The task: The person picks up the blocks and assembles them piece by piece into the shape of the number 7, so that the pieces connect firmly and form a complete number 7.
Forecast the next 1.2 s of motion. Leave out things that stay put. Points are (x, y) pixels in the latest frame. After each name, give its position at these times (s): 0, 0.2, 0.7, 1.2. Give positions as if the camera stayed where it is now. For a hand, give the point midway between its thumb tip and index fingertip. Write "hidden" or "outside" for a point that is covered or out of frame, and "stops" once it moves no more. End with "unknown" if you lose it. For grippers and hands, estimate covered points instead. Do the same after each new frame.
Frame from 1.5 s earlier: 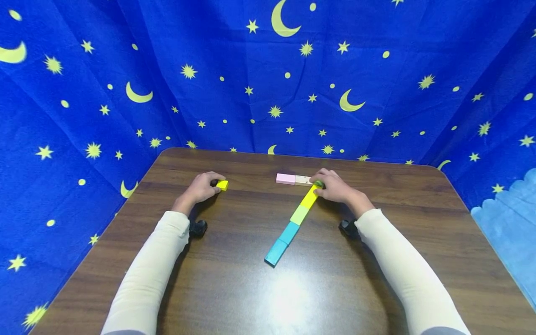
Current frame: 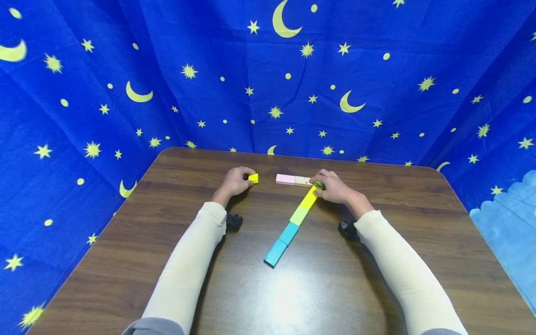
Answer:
yellow block: (253, 178) (255, 177) (263, 177) (269, 177)
left hand: (251, 178) (254, 177) (262, 176) (269, 177)

